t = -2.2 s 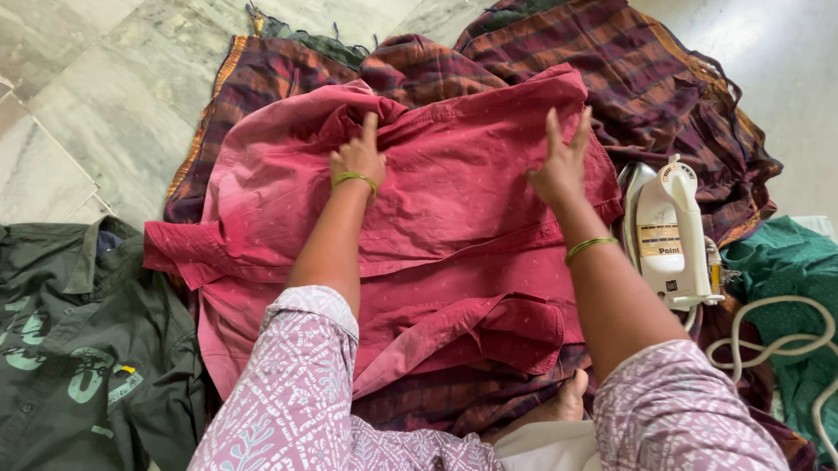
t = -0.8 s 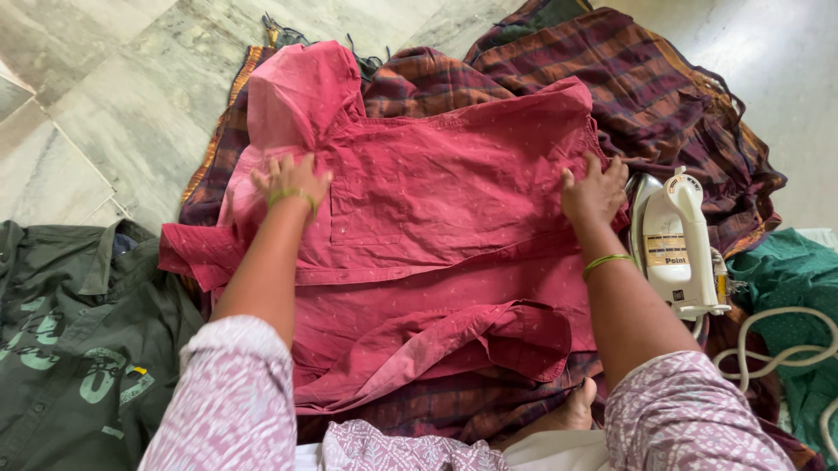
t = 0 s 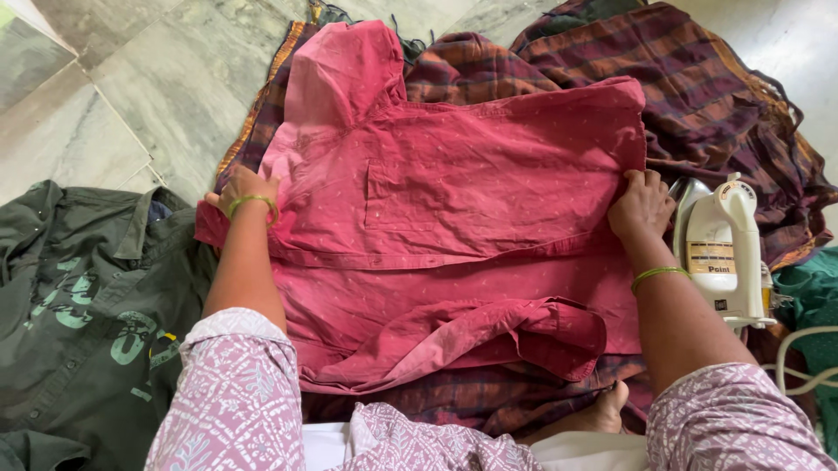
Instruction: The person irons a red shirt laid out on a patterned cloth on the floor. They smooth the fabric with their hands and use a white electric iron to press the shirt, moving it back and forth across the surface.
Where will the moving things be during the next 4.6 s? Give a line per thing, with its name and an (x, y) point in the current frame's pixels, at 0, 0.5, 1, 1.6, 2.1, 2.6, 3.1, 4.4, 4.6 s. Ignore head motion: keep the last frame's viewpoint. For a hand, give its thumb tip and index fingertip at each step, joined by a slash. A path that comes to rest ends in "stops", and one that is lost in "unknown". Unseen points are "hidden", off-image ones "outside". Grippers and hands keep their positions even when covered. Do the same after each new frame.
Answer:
red button-up shirt: (439, 235) (439, 234) (436, 235) (436, 233) (436, 234) (444, 236) (433, 232) (424, 231) (422, 219)
left hand: (275, 179)/(254, 178) (360, 184)/(363, 159) (398, 116)/(426, 90) (405, 134)/(399, 118) (404, 79)/(393, 81) outside (321, 248)/(295, 211) (332, 257)/(310, 215) (333, 258)/(316, 216)
right hand: (626, 198)/(628, 174) (622, 198)/(631, 167) (625, 196)/(633, 166) (621, 198)/(634, 168) (623, 199)/(634, 171) (628, 196)/(640, 168) (621, 201)/(629, 173) (622, 102)/(613, 91) (615, 77)/(638, 25)

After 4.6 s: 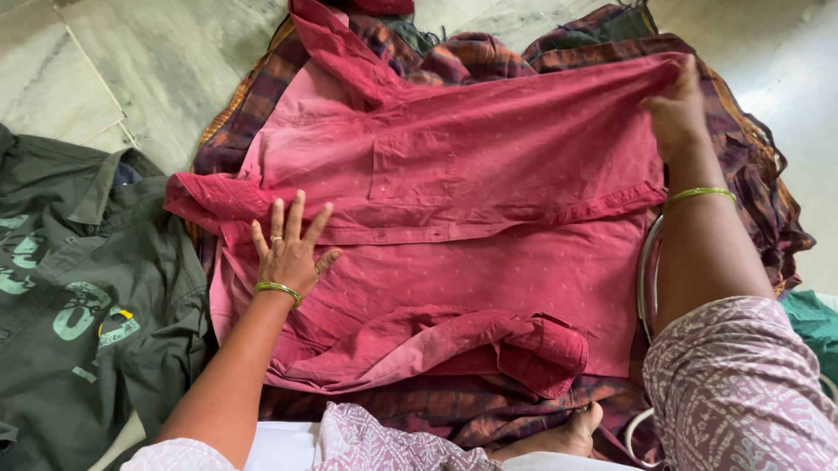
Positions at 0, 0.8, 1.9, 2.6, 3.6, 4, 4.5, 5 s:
red button-up shirt: (439, 222) (452, 220) (457, 215) (447, 217) (453, 217) (462, 222) stops
left hand: (343, 253)/(330, 207) (286, 225)/(282, 218) (400, 51)/(367, 38) (323, 112)/(316, 106) (258, 129)/(239, 127) (246, 206)/(275, 187) (261, 197)/(287, 189) (273, 206)/(296, 193)
right hand: (647, 105)/(679, 56) (673, 145)/(672, 144) (618, 215)/(626, 205) (625, 214)/(629, 208) (631, 216)/(639, 207) (616, 238)/(630, 219) (610, 242)/(624, 213) (612, 242)/(628, 212)

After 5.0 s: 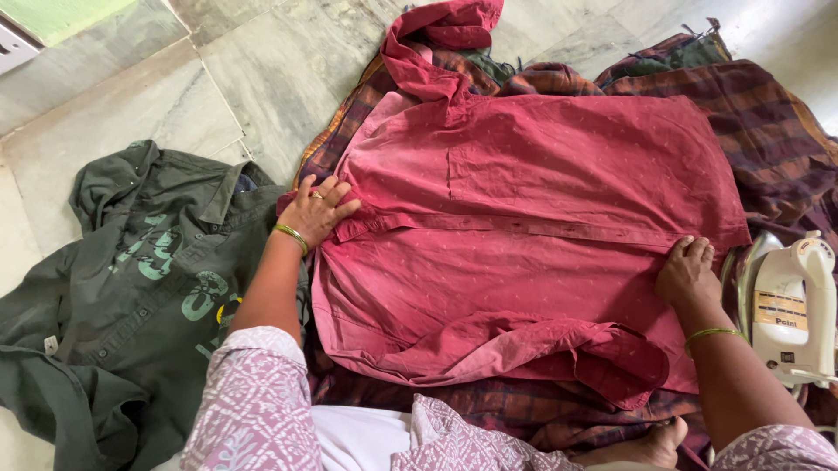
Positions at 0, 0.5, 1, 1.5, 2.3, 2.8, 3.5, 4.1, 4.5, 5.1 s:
left hand: (336, 212)/(357, 201) (346, 200)/(354, 194) (342, 184)/(346, 174) (367, 191)/(359, 172) (324, 175)/(318, 160) (332, 232)/(313, 206) (297, 215)/(296, 223) (289, 210)/(294, 203) (285, 201)/(294, 198) (295, 201)/(288, 185)

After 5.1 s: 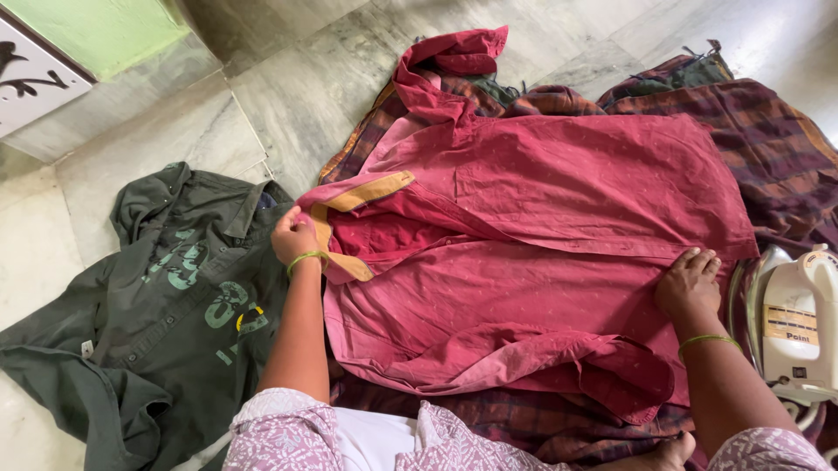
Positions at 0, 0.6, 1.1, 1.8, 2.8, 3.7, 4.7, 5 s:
left hand: (302, 220)/(296, 204) (299, 196)/(313, 207) (337, 206)/(324, 213) (326, 186)/(321, 189) (368, 194)/(375, 180) (363, 207)/(361, 194) (415, 236)/(412, 222) (413, 247)/(398, 235)
right hand: (677, 270)/(700, 244) (677, 270)/(698, 245) (680, 271)/(703, 248) (681, 273)/(704, 249) (687, 271)/(709, 246) (686, 268)/(707, 253) (692, 250)/(725, 225) (689, 255)/(712, 237)

